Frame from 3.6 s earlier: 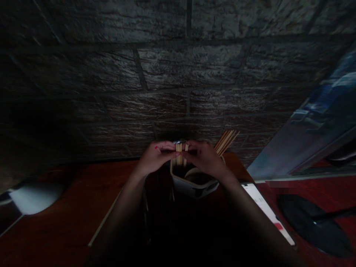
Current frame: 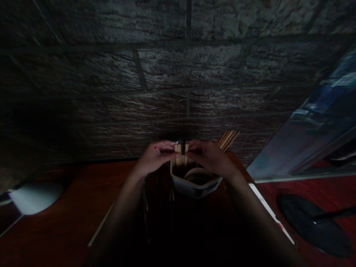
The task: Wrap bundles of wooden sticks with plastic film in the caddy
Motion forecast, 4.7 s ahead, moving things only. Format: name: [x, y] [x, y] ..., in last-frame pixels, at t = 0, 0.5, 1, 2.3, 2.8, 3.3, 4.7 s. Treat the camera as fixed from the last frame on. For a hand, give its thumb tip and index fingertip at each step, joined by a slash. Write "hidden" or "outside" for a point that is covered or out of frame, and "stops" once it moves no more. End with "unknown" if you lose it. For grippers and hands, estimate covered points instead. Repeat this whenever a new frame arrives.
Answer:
right hand: [187, 154]/[184, 152] [188, 152]/[184, 152] [194, 150]/[191, 153] [193, 155]/[189, 149] [193, 154]/[189, 155] [193, 156]/[190, 155] [183, 153]/[180, 161]

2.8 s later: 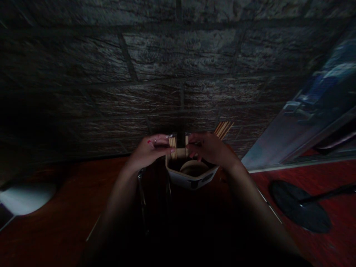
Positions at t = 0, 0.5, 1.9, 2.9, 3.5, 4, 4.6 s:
right hand: [188, 147]/[184, 148] [188, 149]/[185, 148] [177, 146]/[175, 155] [176, 148]/[173, 154] stops

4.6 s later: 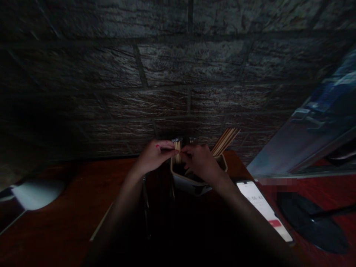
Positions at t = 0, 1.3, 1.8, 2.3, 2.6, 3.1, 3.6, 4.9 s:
bundle of brown wooden sticks: [225, 142] [225, 142] [225, 142] [225, 142] [225, 142] [215, 151] [222, 143] [207, 141]
left hand: [180, 152]/[182, 150] [181, 148]/[182, 145] [181, 148]/[182, 144] [181, 151]/[182, 148] [182, 153]/[183, 147] [181, 152]/[181, 141] [183, 151]/[177, 132] [181, 148]/[177, 132]
right hand: [181, 153]/[178, 158] [190, 147]/[190, 151] [190, 150]/[186, 149] [193, 148]/[188, 145] [193, 150]/[187, 148] [215, 143]/[219, 143] [215, 148]/[218, 151] [206, 149]/[202, 147]

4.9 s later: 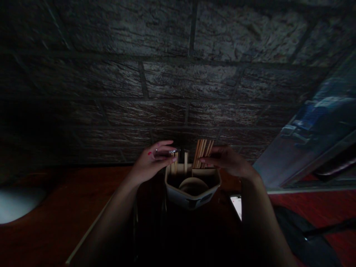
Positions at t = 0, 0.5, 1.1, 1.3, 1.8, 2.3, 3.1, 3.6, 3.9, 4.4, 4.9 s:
pair of pale wooden sticks in plastic film: [186, 162] [186, 162] [186, 162] [186, 162] [186, 162] [186, 162] [186, 162] [182, 158] [193, 164] [240, 150] [214, 151]
left hand: [177, 159]/[173, 143] [177, 159]/[173, 143] [177, 160]/[174, 144] [176, 160]/[174, 144] [177, 160]/[174, 144] [177, 161]/[174, 144] [179, 163]/[179, 151] [178, 162]/[179, 156] stops
right hand: [201, 161]/[197, 159] [202, 162]/[198, 161] [200, 164]/[194, 155] [198, 164]/[192, 155] [195, 162]/[191, 156] [195, 161]/[191, 157] [182, 170]/[181, 160] [182, 161]/[180, 164] [196, 162]/[195, 168] [246, 145]/[243, 146] [213, 151]/[214, 152]

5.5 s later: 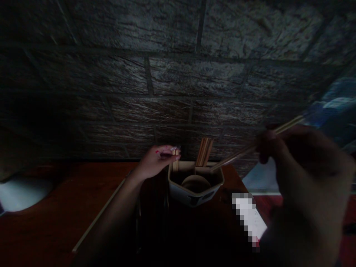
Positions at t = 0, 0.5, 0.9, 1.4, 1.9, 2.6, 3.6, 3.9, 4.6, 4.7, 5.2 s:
bundle of brown wooden sticks: [204, 152] [204, 152] [204, 152] [204, 152] [204, 152] [204, 152] [216, 150] [211, 148] [257, 158] [257, 158] [225, 156]
single pale wooden stick: hidden hidden [199, 167] [200, 168] [199, 169] [196, 171] [251, 168] [279, 167] [261, 171] [249, 166] hidden
left hand: [180, 157]/[180, 153] [179, 158]/[182, 155] [179, 154]/[181, 148] [181, 155]/[181, 148] [181, 156]/[182, 148] [180, 161]/[181, 148] [208, 156]/[195, 129] [218, 160]/[206, 137] [211, 165]/[205, 145] [217, 172]/[217, 152] [172, 149]/[179, 151]
right hand: [263, 136]/[267, 140] [183, 161]/[179, 155] [211, 154]/[212, 143] [207, 155]/[206, 156] [205, 161]/[202, 159] [204, 173]/[198, 170] unknown

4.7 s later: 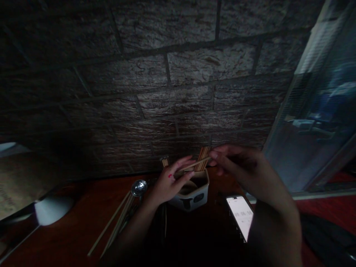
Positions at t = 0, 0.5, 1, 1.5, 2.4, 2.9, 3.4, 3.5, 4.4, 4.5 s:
bundle of pale wooden sticks in plastic film: [165, 163] [156, 166] [161, 167] [164, 169] stops
bundle of brown wooden sticks: [202, 158] [200, 160] [196, 167] [201, 158] stops
left hand: [192, 173]/[193, 157] [156, 159]/[163, 160] [162, 162]/[166, 157] [160, 164]/[164, 162] [164, 170]/[169, 169] [166, 173]/[170, 171] [164, 174]/[168, 174] stops
right hand: [211, 157]/[208, 159] [208, 154]/[209, 152] [190, 163]/[193, 163] [171, 169]/[174, 159] [166, 171]/[164, 171] [166, 169]/[164, 171] [164, 171]/[163, 172] [164, 173]/[164, 173] stops

